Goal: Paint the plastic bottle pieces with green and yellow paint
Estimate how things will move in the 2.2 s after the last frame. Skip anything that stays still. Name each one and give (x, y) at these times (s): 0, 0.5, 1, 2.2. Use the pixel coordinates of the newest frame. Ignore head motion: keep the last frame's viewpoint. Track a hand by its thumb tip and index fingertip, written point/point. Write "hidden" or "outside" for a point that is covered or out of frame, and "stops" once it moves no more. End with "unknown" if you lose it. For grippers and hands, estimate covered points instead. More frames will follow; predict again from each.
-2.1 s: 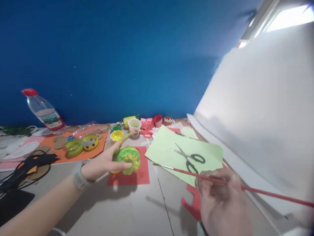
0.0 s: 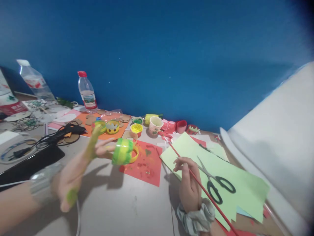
green and yellow plastic bottle bottom: (112, 154) (94, 148) (102, 149) (102, 149)
long red paintbrush: (200, 185) (200, 196) (202, 195) (199, 186)
right hand: (186, 164)/(178, 162) (183, 170)/(174, 167) (183, 169)/(176, 166) (182, 162)/(171, 158)

